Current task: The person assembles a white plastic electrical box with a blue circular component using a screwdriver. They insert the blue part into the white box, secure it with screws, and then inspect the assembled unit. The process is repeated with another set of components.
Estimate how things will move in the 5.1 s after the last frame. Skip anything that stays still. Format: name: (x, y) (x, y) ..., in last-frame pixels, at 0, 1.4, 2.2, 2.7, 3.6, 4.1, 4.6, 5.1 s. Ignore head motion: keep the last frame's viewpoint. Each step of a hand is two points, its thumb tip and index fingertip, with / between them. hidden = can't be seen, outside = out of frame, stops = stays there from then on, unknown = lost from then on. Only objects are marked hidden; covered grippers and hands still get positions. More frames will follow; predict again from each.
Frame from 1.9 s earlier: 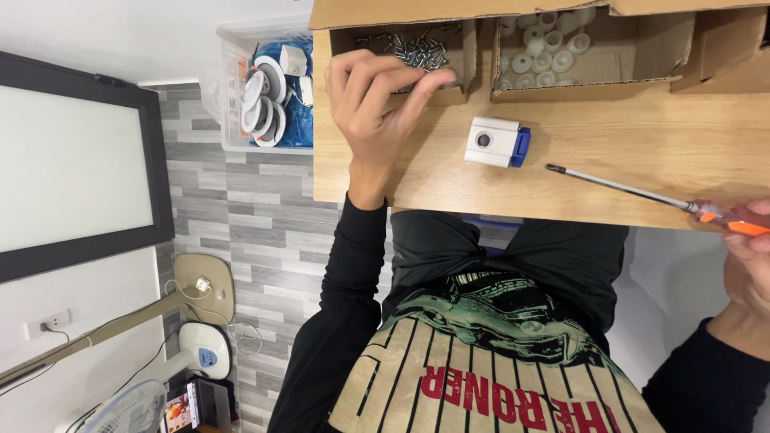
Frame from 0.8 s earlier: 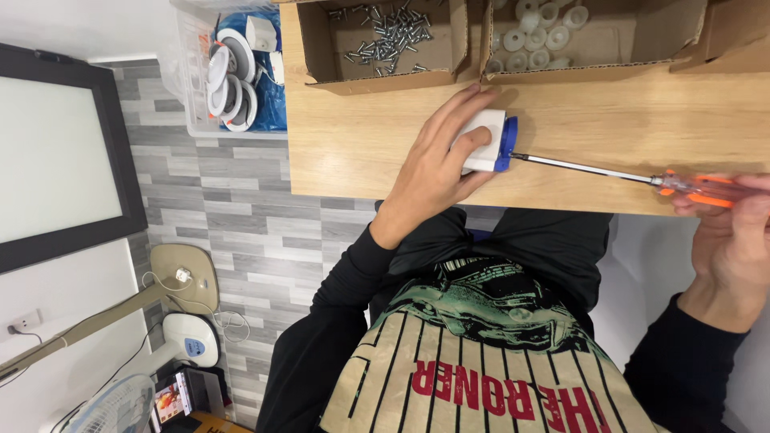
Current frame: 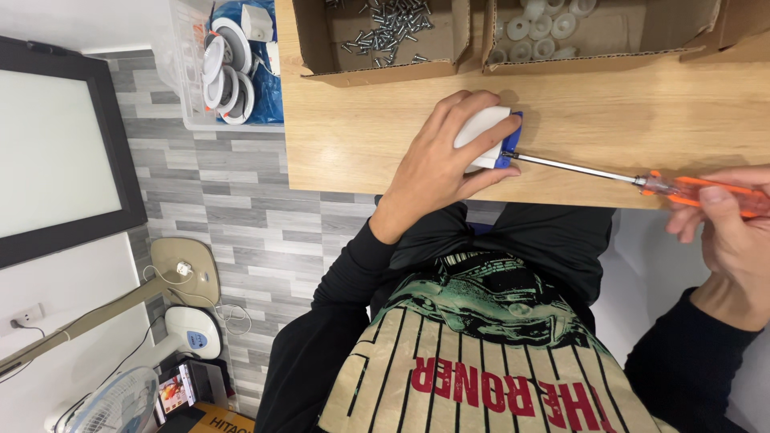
left hand: (521, 169)/(514, 120) (521, 167)/(515, 118) (522, 168)/(516, 116) (524, 166)/(517, 116) (507, 152)/(526, 116) stops
right hand: (707, 188)/(708, 174) (715, 184)/(700, 176) (716, 193)/(714, 184) (726, 188)/(710, 182) (710, 200)/(713, 191) (723, 183)/(702, 180) (705, 217)/(727, 186) (716, 193)/(716, 189)

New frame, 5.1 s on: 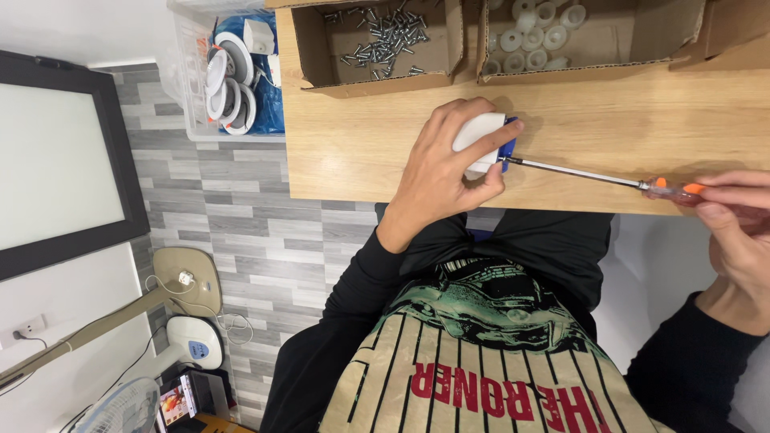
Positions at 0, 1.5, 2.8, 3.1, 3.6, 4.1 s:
orange-handled screwdriver: (645, 186) (702, 134) (690, 172) (663, 185) (637, 179) (632, 179)
white plastic electrical box: (481, 141) (472, 123) (474, 140) (471, 148) stops
left hand: (496, 157)/(516, 127) (511, 135)/(511, 124) (508, 166)/(496, 125) (504, 173)/(486, 159) (501, 172)/(502, 157) (500, 172)/(510, 157)
right hand: (707, 198)/(706, 193) (750, 156)/(731, 138) outside/(762, 166) (766, 197)/(754, 179) (737, 189)/(729, 177) (715, 184)/(713, 171)

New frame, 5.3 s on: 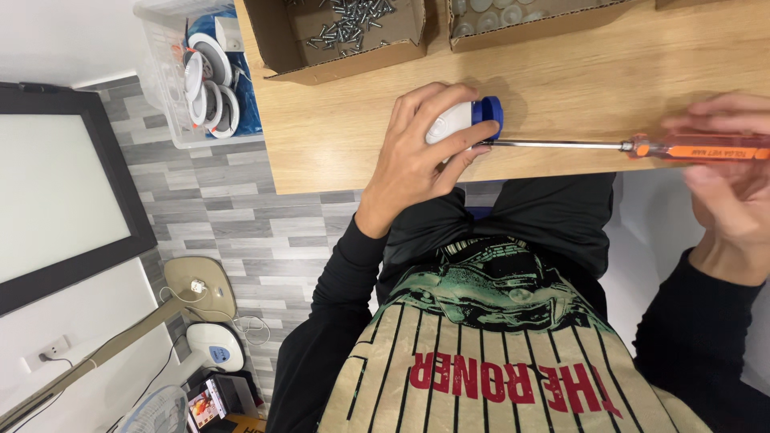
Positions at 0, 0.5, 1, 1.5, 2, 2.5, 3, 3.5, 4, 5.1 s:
right hand: (703, 168)/(709, 125) (691, 160)/(709, 149) (700, 146)/(720, 121) (718, 130)/(694, 142) (707, 157)/(712, 128) (703, 157)/(716, 141) (705, 149)/(707, 125) (713, 151)/(697, 126) (699, 170)/(723, 148) (698, 155)/(699, 146)

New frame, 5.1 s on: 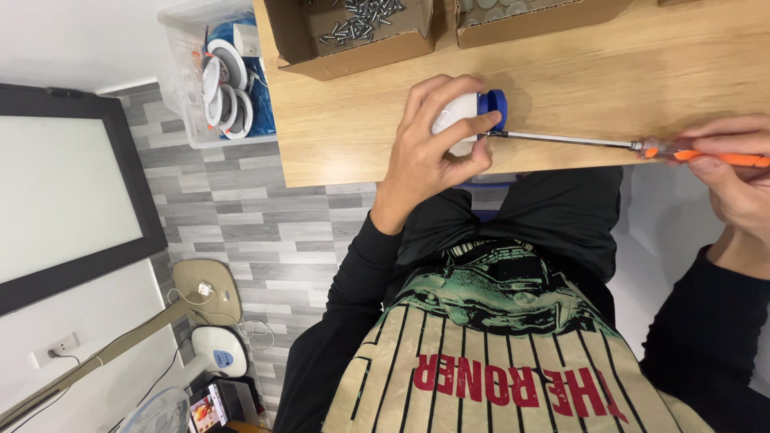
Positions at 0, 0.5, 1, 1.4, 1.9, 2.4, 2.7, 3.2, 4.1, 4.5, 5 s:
orange-handled screwdriver: (635, 147) (660, 144) (694, 136) (678, 133) (656, 139) (635, 145) (631, 147) (625, 154) (626, 165) stops
white plastic electrical box: (457, 119) (454, 134) (448, 136) (449, 124) (452, 147) (454, 146) (455, 148) (456, 145) (455, 138) stops
blue socket with black back: (493, 108) (487, 120) (482, 135) (478, 125) (480, 143) (481, 142) (482, 142) (486, 139) (487, 129) (490, 128) (494, 127)
left hand: (481, 128)/(493, 121) (491, 144)/(493, 137) (384, 40)/(362, 44) (484, 134)/(460, 84) (493, 166)/(471, 126) (493, 167)/(481, 134) (494, 165)/(483, 139) (489, 160)/(491, 139) (480, 153)/(490, 134) stops
right hand: (698, 153)/(699, 144) (722, 159)/(728, 148) (742, 178)/(761, 157) (744, 173)/(761, 144) (756, 156)/(750, 140) (727, 161)/(726, 146) (724, 158)/(724, 145) (690, 165)/(693, 149) (677, 180)/(704, 160) (707, 159)/(688, 151) (690, 190)/(695, 152)

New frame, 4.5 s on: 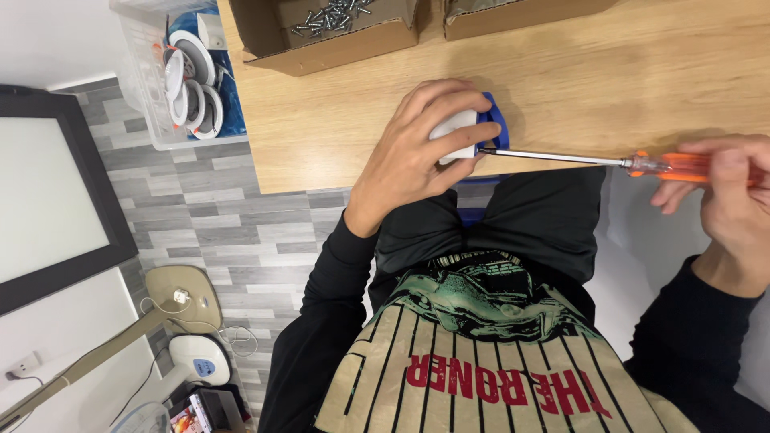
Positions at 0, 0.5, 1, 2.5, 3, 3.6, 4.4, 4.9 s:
orange-handled screwdriver: (627, 164) (627, 160) (627, 157) (614, 162) (625, 153) (620, 154) (635, 152) (656, 118)
white plastic electrical box: (455, 135) (456, 133) (459, 134) (465, 126) (466, 128) (468, 131) (469, 139) (471, 116)
small metal screw: hidden (482, 150) (485, 148) (488, 149) (489, 148) (491, 150) (488, 169) (508, 141)
left hand: (482, 150)/(495, 130) (485, 150)/(497, 133) (486, 149)/(497, 134) (481, 150)/(496, 141) (481, 153)/(496, 143) (485, 151)/(498, 144) (508, 160)/(506, 136) (518, 152)/(517, 136)
right hand: (710, 154)/(688, 146) (693, 187)/(696, 146) (687, 177)/(705, 141) (697, 140)/(683, 137) (684, 174)/(697, 129) (678, 165)/(680, 150) (708, 138)/(696, 124) unknown

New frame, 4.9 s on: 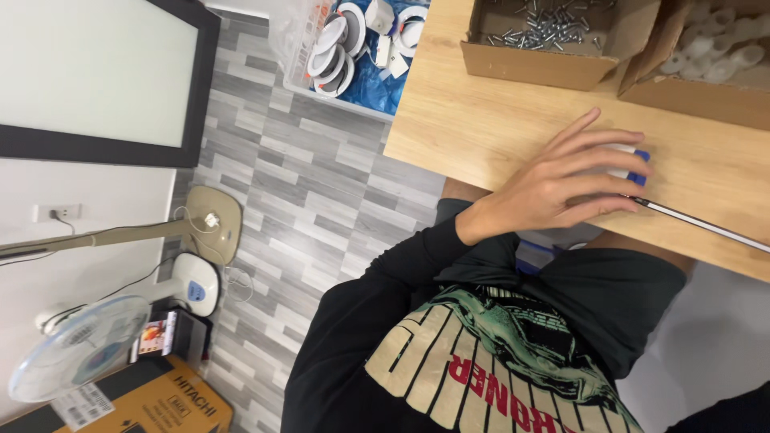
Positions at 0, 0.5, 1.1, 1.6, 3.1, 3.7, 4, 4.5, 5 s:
orange-handled screwdriver: (748, 251) outside (747, 185) (739, 186) (755, 187) (755, 187) (686, 157) outside outside
white plastic electrical box: (614, 161) (597, 172) (602, 172) (601, 165) (615, 169) stops
blue socket with black back: (639, 167) (634, 183) (626, 181) (632, 172) hidden outside hidden hidden hidden
left hand: (633, 211)/(644, 195) (616, 50)/(582, 44) (615, 210)/(656, 155) (627, 213)/(671, 159) unknown

